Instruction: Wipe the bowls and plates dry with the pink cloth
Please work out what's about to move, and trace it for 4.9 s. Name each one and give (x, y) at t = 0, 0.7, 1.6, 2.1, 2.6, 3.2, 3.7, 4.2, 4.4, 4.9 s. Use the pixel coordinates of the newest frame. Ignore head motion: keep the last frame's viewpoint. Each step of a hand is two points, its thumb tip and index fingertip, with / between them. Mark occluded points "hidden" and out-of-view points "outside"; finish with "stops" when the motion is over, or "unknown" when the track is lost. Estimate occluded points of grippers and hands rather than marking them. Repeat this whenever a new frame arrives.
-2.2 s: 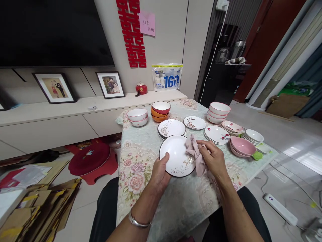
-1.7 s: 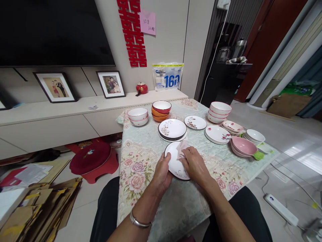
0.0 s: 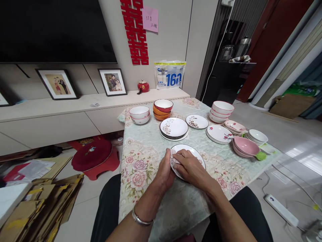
pink cloth: (174, 160) (182, 157) (206, 143) (172, 154) (171, 153) (175, 148) (174, 150) (186, 158) (178, 158) (196, 143)
small dark-rimmed floral plate: (188, 163) (182, 155) (188, 163) (186, 166) (191, 168) (188, 169) (184, 164) (183, 160) (184, 161) (187, 160)
left hand: (170, 148)/(180, 150) (167, 147)/(177, 147) (182, 156)/(181, 150) (179, 167)/(182, 153) (183, 172)/(186, 153) (177, 151)/(184, 149) (166, 145)/(181, 145) (175, 151)/(177, 147) (176, 151)/(176, 150) (179, 152)/(180, 147)
right hand: (176, 164)/(172, 160) (186, 163)/(181, 161) (201, 145)/(204, 139) (179, 160)/(173, 158) (179, 158)/(172, 155) (179, 156)/(174, 152) (179, 160)/(174, 156) (193, 162)/(190, 164) (182, 161)/(180, 163) (198, 146)/(195, 142)

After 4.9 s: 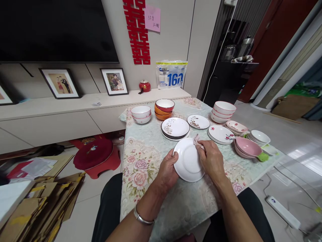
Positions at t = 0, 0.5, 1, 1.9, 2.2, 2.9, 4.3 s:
pink cloth: (198, 143) (196, 142) (177, 148) (179, 150) (193, 147) (205, 162) (185, 157)
small dark-rimmed floral plate: (189, 160) (187, 159) (186, 156) (182, 155) (184, 159) (187, 158) (185, 147)
left hand: (180, 151)/(182, 146) (179, 151)/(180, 145) (176, 149)/(177, 146) (174, 150)/(174, 144) (178, 153)/(177, 148) (178, 151)/(176, 148) (190, 165)/(192, 158)
right hand: (200, 146)/(196, 142) (199, 146)/(195, 140) (179, 159)/(173, 154) (180, 159)/(177, 156) (192, 150)/(192, 149) (200, 153)/(199, 153) (214, 139)/(198, 146)

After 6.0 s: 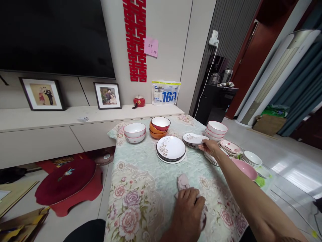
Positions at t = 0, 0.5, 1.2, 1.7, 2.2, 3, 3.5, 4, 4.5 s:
pink cloth: (184, 185) (184, 185) (184, 185) (184, 185) (184, 185) (193, 211) (202, 182) (186, 180) (172, 187)
larger dark-rimmed floral plate: (171, 147) (171, 147) (171, 147) (171, 148) (175, 151) (168, 174) (182, 186) (183, 186) (187, 191)
left hand: (203, 210)/(205, 203) (201, 209)/(204, 203) (203, 212)/(205, 204) (200, 212)/(205, 203) (176, 175)/(177, 173) (164, 179)/(157, 168) (178, 190)/(173, 175) (180, 195)/(175, 172) (182, 204)/(184, 181)

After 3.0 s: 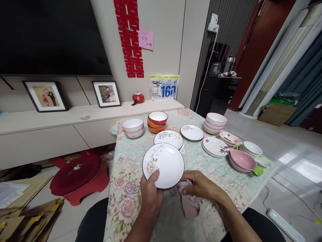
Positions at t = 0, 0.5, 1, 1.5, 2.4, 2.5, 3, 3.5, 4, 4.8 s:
pink cloth: (189, 199) (199, 172) (184, 171) (169, 177) (186, 171) (186, 169) (187, 170) (174, 177) (174, 171) (174, 180)
larger dark-rimmed floral plate: (164, 165) (178, 176) (178, 175) (181, 180) (186, 185) (185, 185) (185, 182) (186, 186) (183, 181) (186, 186)
left hand: (160, 169)/(153, 160) (173, 179)/(169, 166) (175, 184)/(171, 163) (176, 192)/(179, 171) (176, 194)/(176, 168) (175, 194)/(175, 169) (177, 191)/(179, 166) (179, 196)/(182, 171) (179, 192)/(179, 168) (178, 197)/(182, 178)
right hand: (186, 195)/(178, 186) (201, 164)/(201, 164) (188, 169)/(186, 169) (172, 178)/(165, 172) (187, 164)/(185, 162) (190, 163)/(188, 163) (190, 164)/(188, 162) (175, 176)/(171, 172) (178, 173)/(173, 166) (176, 176)/(170, 172)

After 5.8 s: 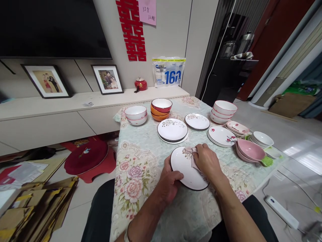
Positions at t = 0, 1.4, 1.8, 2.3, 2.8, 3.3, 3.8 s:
pink cloth: (195, 160) (182, 158) (191, 156) (187, 157) (178, 164) (185, 154) (192, 155)
left hand: (182, 178)/(178, 154) (182, 177)/(180, 152) (181, 180)/(184, 155) (183, 182)/(184, 156) (185, 182)/(185, 158) (185, 177)/(179, 153) (180, 175)/(176, 157)
right hand: (197, 152)/(197, 152) (188, 159)/(182, 155) (196, 154)/(192, 150) (190, 155)/(186, 151) (180, 161)/(175, 155) (191, 154)/(189, 151) (195, 152)/(196, 153)

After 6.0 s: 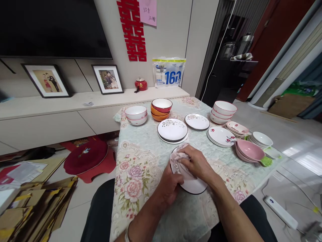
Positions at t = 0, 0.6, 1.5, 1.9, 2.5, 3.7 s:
pink cloth: (180, 161) (179, 159) (195, 159) (191, 177) (186, 180) (182, 176)
larger dark-rimmed floral plate: (189, 171) (189, 171) (190, 168) (188, 170) (187, 166) (185, 162)
left hand: (184, 182)/(185, 157) (183, 181)/(181, 155) (182, 183)/(182, 152) (181, 182)/(184, 155) (172, 152)/(185, 152) (170, 154)/(183, 153)
right hand: (182, 159)/(178, 153) (182, 158)/(179, 153) (196, 152)/(193, 151) (187, 172)/(181, 169) (186, 179)/(178, 177) (183, 174)/(175, 171)

